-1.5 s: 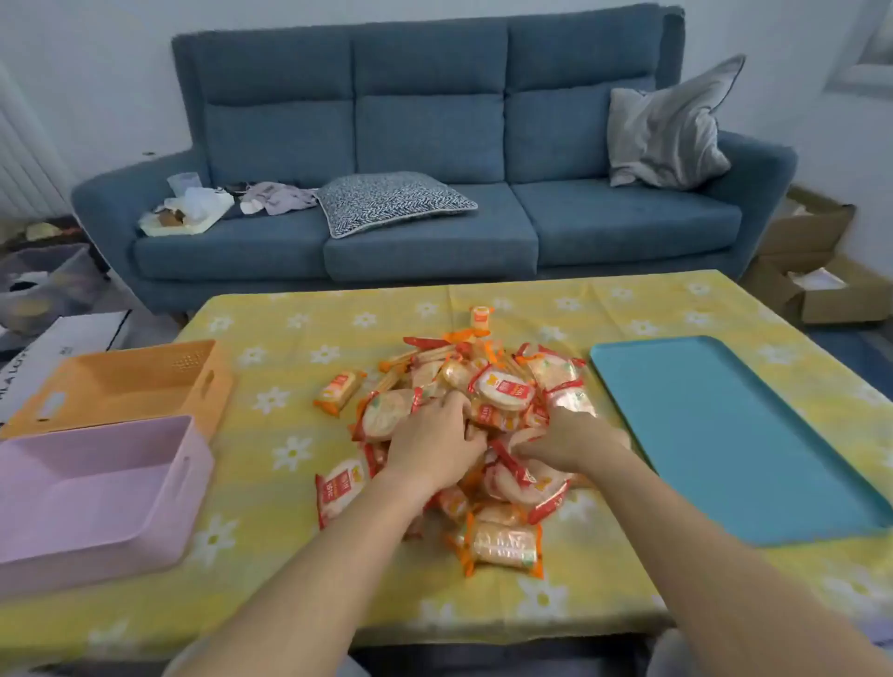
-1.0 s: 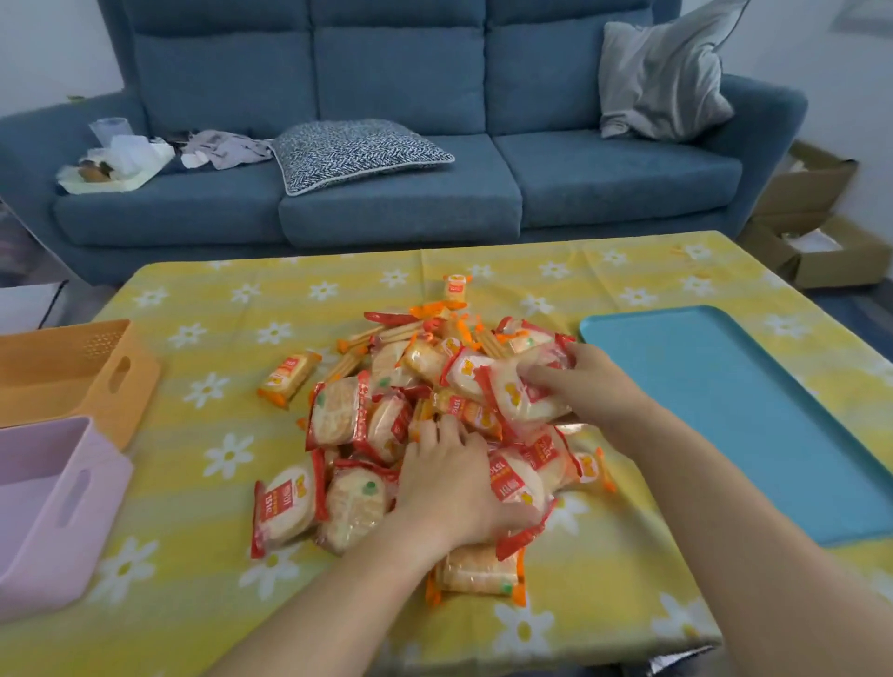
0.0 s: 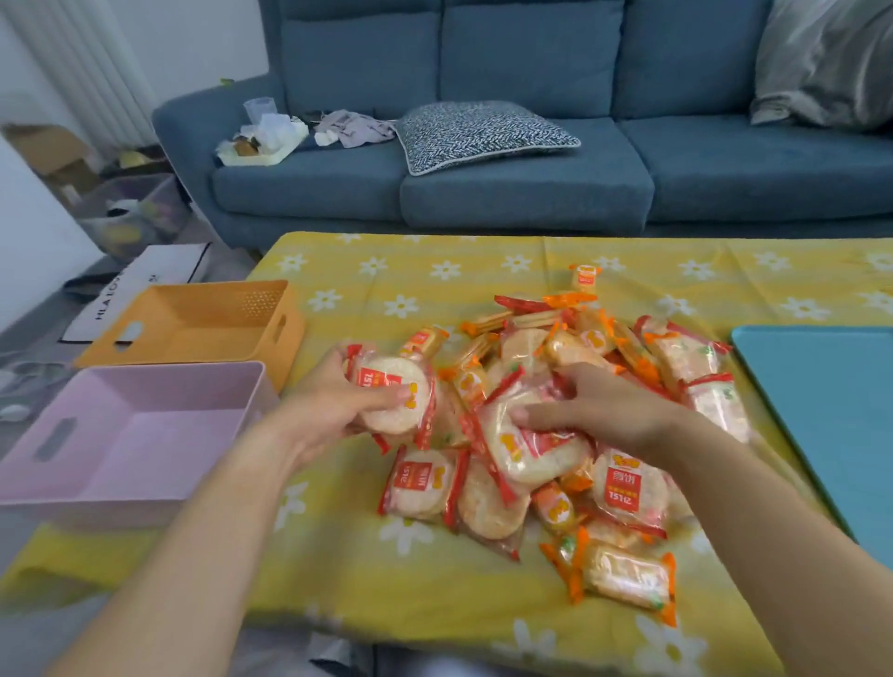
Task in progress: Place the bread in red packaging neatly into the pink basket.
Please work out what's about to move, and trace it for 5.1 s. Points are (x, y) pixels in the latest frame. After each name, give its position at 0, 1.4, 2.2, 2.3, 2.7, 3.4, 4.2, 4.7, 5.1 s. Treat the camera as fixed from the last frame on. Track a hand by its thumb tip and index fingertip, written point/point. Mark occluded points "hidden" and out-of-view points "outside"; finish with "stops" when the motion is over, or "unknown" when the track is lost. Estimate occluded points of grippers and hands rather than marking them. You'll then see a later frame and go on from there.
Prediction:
pink plastic basket: (139, 440) (139, 440) (237, 468) (291, 502) (296, 509) (269, 521) stops
round bread in red packaging: (392, 394) (65, 444) (162, 544) (162, 544) (162, 544) (156, 482) (156, 520) (130, 572) (152, 562)
round bread in red packaging: (527, 436) (137, 413) (210, 516) (210, 516) (210, 516) (210, 516) (210, 516) (210, 516) (152, 529)
left hand: (412, 400)/(385, 360) (143, 413)/(120, 408) (148, 457)/(142, 444) (192, 482)/(202, 460) (162, 450)/(173, 448) (188, 473)/(167, 443) (199, 497)/(158, 482) (217, 495)/(192, 504) (188, 494)/(187, 467)
right hand: (507, 421)/(521, 415) (234, 351)/(269, 358) (288, 450)/(287, 425) (339, 472)/(339, 440) (217, 510)/(244, 484) (248, 485)/(260, 473) (229, 485)/(202, 493) (230, 496)/(217, 483) (312, 548)/(281, 516)

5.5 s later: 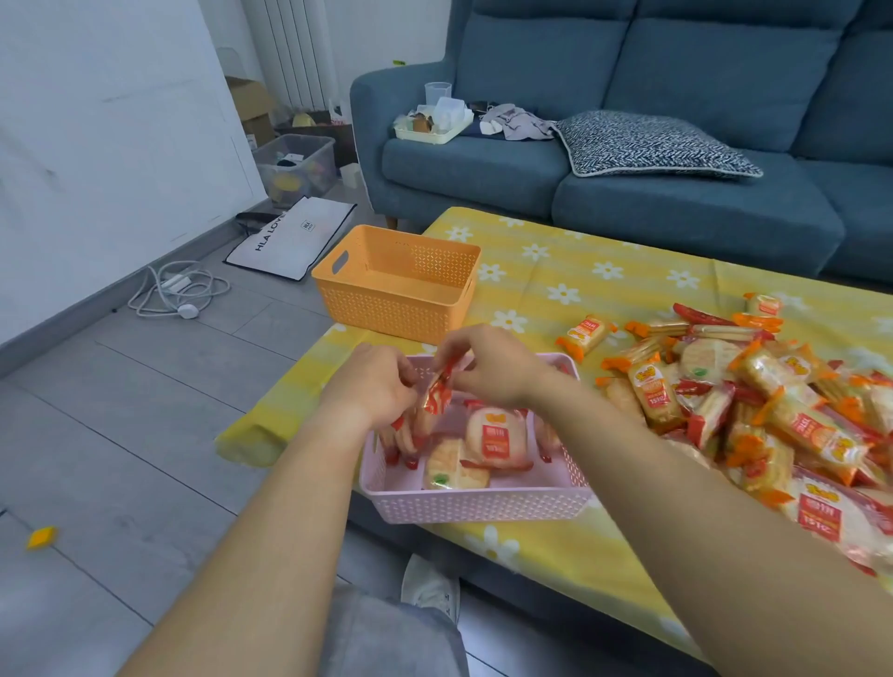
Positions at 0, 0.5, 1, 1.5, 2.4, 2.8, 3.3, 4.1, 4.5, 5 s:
round bread in red packaging: (389, 441) (392, 444) (393, 445) (394, 449) hidden hidden hidden hidden hidden (384, 404)
round bread in red packaging: (433, 402) (423, 429) (424, 442) (424, 443) hidden hidden hidden hidden hidden hidden
round bread in red packaging: (453, 468) (448, 463) (452, 409) (440, 435) (443, 443) (447, 443) hidden hidden hidden hidden
round bread in red packaging: (495, 437) (495, 437) (495, 437) (495, 437) (475, 391) (462, 431) (455, 435) (439, 443) (443, 434) (448, 423)
round bread in red packaging: (548, 436) (548, 436) (548, 436) (548, 436) (548, 436) (551, 437) (499, 400) (458, 431) (462, 441) (462, 426)
round bread in red packaging: hidden hidden hidden hidden hidden hidden hidden (502, 422) (478, 397) (472, 407)
left hand: (410, 393)/(417, 387) (426, 399)/(428, 371) (429, 406)/(425, 364) (447, 378)/(455, 356) (470, 413)/(450, 368) (463, 405)/(472, 383) (460, 426)/(459, 384) (458, 421)/(448, 381) (478, 420)/(464, 360) (532, 387)/(505, 374)
right hand: (454, 378)/(435, 376) (447, 465)/(448, 431) (465, 404)/(470, 389) (444, 383)/(440, 398) (481, 412)/(459, 390) (547, 413)/(535, 382) (502, 382)/(539, 387) (497, 392)/(479, 392) (495, 422)/(475, 399) (602, 383)/(587, 370)

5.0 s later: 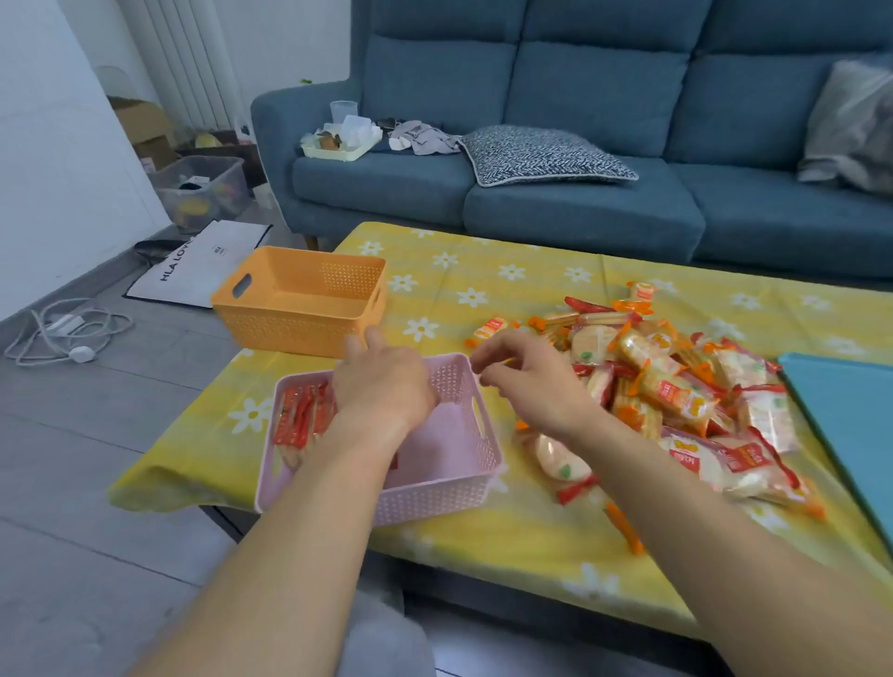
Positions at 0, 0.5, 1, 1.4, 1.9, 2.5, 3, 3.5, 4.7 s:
round bread in red packaging: (561, 456) (610, 409) (653, 369) (714, 450) (708, 481) (712, 349) (579, 298) (603, 314) (412, 370)
round bread in red packaging: (746, 465) (746, 465) (746, 465) (777, 423) (739, 447) (720, 388) hidden hidden hidden
round bread in red packaging: hidden hidden hidden hidden hidden hidden (687, 389) (654, 340) hidden
left hand: (431, 387)/(407, 378) (583, 470)/(580, 386) (668, 443)/(651, 389) (721, 452)/(702, 442) (712, 477)/(687, 450) (718, 350)/(703, 335) (582, 292)/(569, 303) (625, 305)/(581, 317) (445, 386)/(423, 384)
right hand: (488, 375)/(472, 365) (606, 404)/(571, 364) (673, 342)/(667, 358) (800, 452)/(809, 433) (754, 462)/(773, 440) (737, 361)/(704, 363) (701, 387)/(712, 393) (672, 327)/(656, 332) (428, 394)/(438, 400)

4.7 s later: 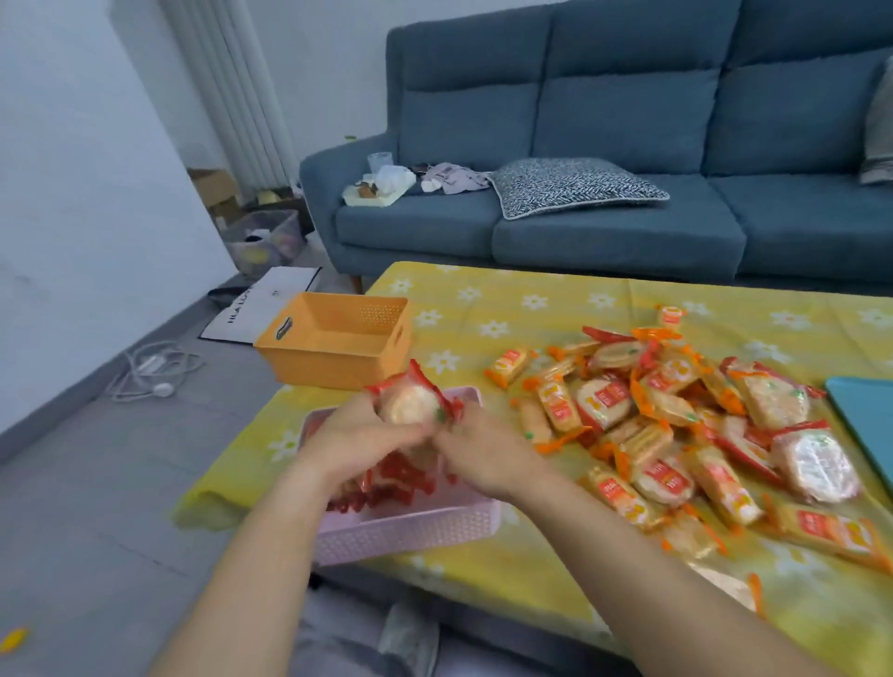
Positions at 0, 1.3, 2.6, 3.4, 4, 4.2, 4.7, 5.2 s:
round bread in red packaging: (412, 405) (412, 478) hidden hidden hidden hidden hidden hidden
round bread in red packaging: hidden hidden (370, 373) (418, 415) (383, 391) (385, 394) (417, 421) hidden
round bread in red packaging: hidden hidden (404, 421) (453, 389) (432, 396) (421, 377) (411, 380) (424, 418)
left hand: (439, 420)/(419, 418) (412, 430)/(414, 420) (332, 348)/(348, 359) (420, 423)/(407, 380) (398, 414)/(391, 391) (396, 392)/(408, 383) (429, 399)/(413, 369) (387, 424)/(403, 420)
right hand: (426, 427)/(439, 432) (421, 423)/(430, 423) (428, 413)/(435, 410) (477, 365)/(452, 361) (460, 374)/(444, 376) (448, 363)/(443, 370) (421, 352)/(436, 350) (413, 415)/(419, 394)

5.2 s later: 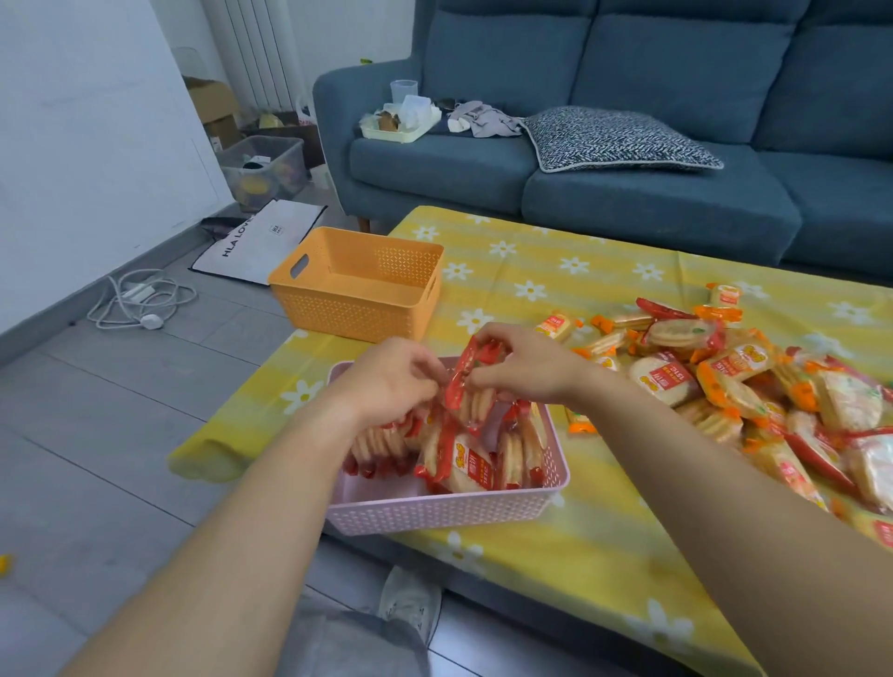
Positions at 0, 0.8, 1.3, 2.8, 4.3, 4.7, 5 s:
round bread in red packaging: (465, 463) (465, 463) (442, 459) (469, 443) (428, 336) (482, 334) (502, 365)
left hand: (431, 387)/(449, 384) (484, 374)/(447, 367) (462, 391)/(426, 373) (475, 448)/(480, 402) (446, 343)/(440, 338) (502, 363)/(469, 344) (466, 368)/(476, 358)
right hand: (464, 380)/(468, 355) (470, 415)/(485, 412) (462, 445)/(401, 452) (486, 433)/(499, 395) (497, 329)/(482, 326) (488, 278)/(483, 307) (516, 332)/(506, 328)

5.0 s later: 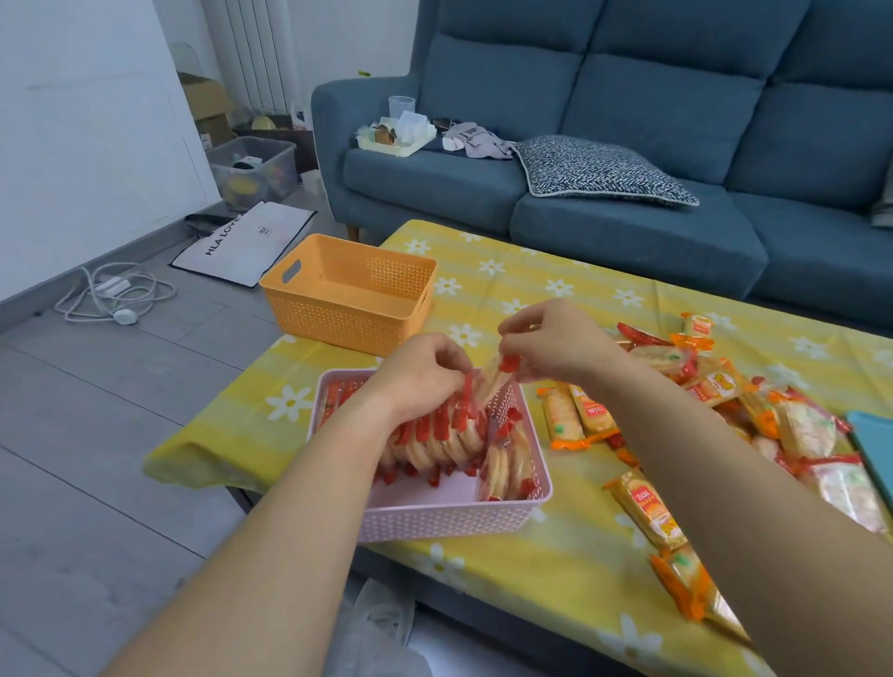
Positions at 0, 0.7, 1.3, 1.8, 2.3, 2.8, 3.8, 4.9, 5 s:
round bread in red packaging: (491, 381) (482, 418) hidden hidden hidden hidden hidden hidden hidden
round bread in red packaging: (497, 470) (497, 470) (479, 400) (391, 410) (314, 488) (318, 483) (325, 471) (312, 468) (312, 468)
round bread in red packaging: (520, 458) (520, 458) (520, 458) (520, 458) (520, 458) (503, 448) (359, 460) (353, 484) (353, 484)
left hand: (457, 382)/(468, 373) (466, 392)/(472, 378) (470, 327)/(474, 358) (355, 364)/(351, 372) (343, 450)/(339, 441) (330, 466)/(338, 441) (344, 426)/(346, 434) (655, 460)/(665, 444) (669, 446)/(670, 429)
right hand: (507, 350)/(498, 345) (507, 383)/(494, 380) (497, 378)/(496, 378) (418, 396)/(412, 389) (313, 469)/(329, 493) (516, 448)/(505, 430) (349, 470)/(376, 488) (732, 503)/(707, 500) (702, 503)/(688, 484)

